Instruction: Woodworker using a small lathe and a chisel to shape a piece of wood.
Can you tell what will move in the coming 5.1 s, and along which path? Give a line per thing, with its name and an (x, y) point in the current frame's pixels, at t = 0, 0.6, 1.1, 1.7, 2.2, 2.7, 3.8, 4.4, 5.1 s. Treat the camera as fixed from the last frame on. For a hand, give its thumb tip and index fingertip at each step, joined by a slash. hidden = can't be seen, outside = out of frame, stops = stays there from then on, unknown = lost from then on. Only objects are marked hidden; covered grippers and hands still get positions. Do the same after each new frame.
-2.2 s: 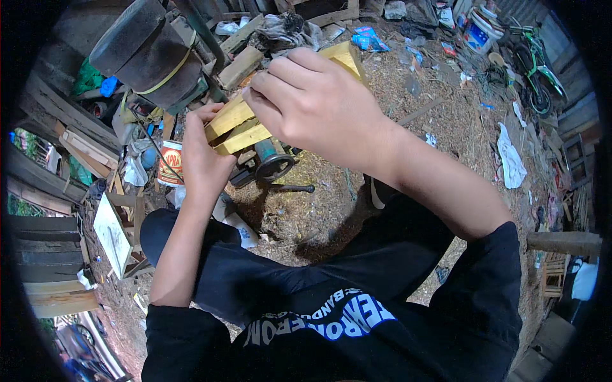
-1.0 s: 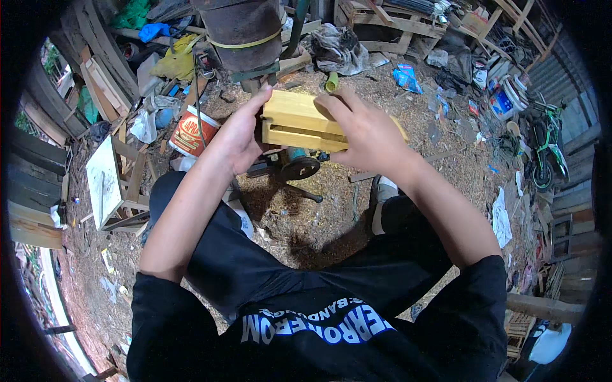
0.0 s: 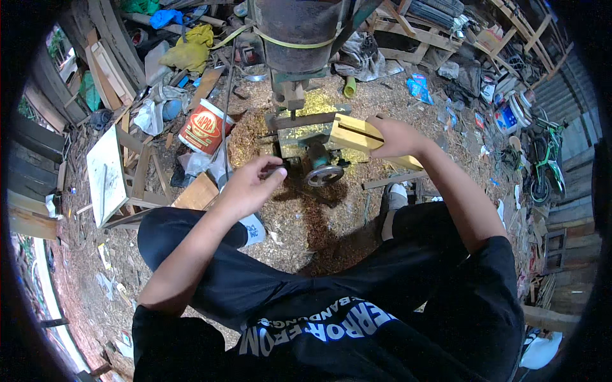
slotted yellow wood block: (368, 138) (343, 117) (341, 118) (324, 123) (315, 127) (319, 129) (321, 128) (325, 126) (326, 126)
left hand: (283, 173)/(281, 164) (281, 187)/(276, 178) (293, 197)/(285, 193) (281, 186)/(276, 185) (282, 170)/(276, 139) (296, 166)/(283, 133) (284, 163)/(288, 132) (284, 158)/(289, 131) (283, 152)/(288, 130)
right hand: (374, 155)/(370, 127) (355, 128)/(346, 112) (350, 123)/(342, 111) (327, 128)/(318, 112) (318, 132)/(313, 119) (320, 131)/(312, 116) (331, 130)/(329, 127) (327, 139)/(324, 127) (324, 139)/(334, 133)

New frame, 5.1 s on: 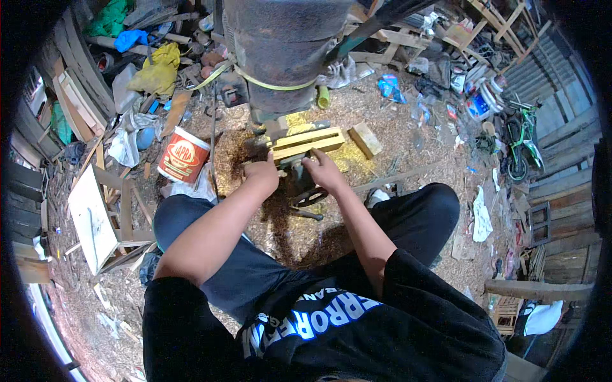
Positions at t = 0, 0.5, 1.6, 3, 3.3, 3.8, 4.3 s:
left hand: (267, 174)/(269, 151) (267, 186)/(271, 154) (268, 182)/(273, 153) (267, 176)/(271, 151) (264, 176)/(271, 149) (271, 185)/(272, 155) (266, 194)/(267, 163)
right hand: (307, 158)/(315, 150) (312, 171)/(319, 167) (322, 181)/(321, 185) (326, 182)/(320, 185) (324, 181)/(317, 184) (322, 183)/(308, 190) (321, 181)/(326, 181)

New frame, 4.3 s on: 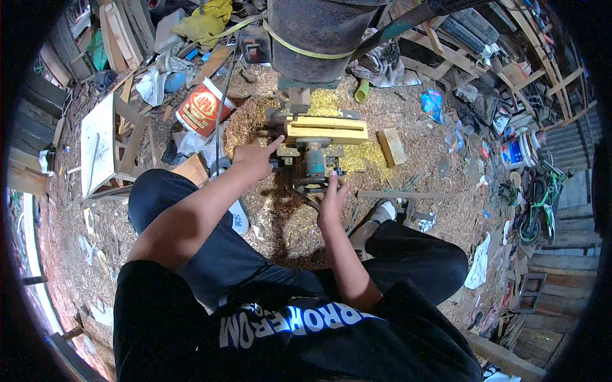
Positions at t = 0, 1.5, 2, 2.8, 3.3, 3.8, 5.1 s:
left hand: (271, 169)/(282, 138) (273, 165)/(284, 136) (279, 171)/(285, 139) (274, 167)/(287, 135) (273, 174)/(282, 148) (273, 177)/(273, 165) (274, 181)/(273, 168)
right hand: (330, 172)/(336, 174) (322, 172)/(334, 173) (329, 171)/(333, 174) (313, 177)/(329, 176) (312, 175)/(329, 177) (312, 176)/(333, 174) (303, 178)/(332, 179)

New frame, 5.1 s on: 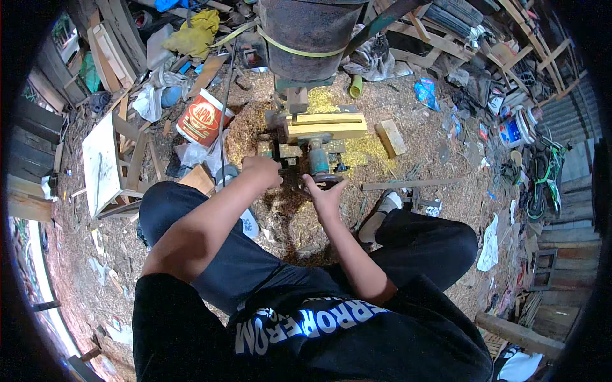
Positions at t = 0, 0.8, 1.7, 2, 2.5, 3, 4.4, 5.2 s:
left hand: (279, 182)/(276, 170) (279, 183)/(273, 169) (304, 153)/(296, 163) (286, 156)/(294, 165) (281, 161)/(284, 171) (281, 168)/(286, 175) (301, 156)/(289, 159) (298, 160)/(298, 162)
right hand: (307, 176)/(335, 175) (327, 169)/(321, 175) (342, 167)/(330, 171) (335, 165)/(327, 172) (340, 162)/(329, 173) (338, 163)/(332, 175) (349, 165)/(337, 173) (342, 162)/(332, 173)

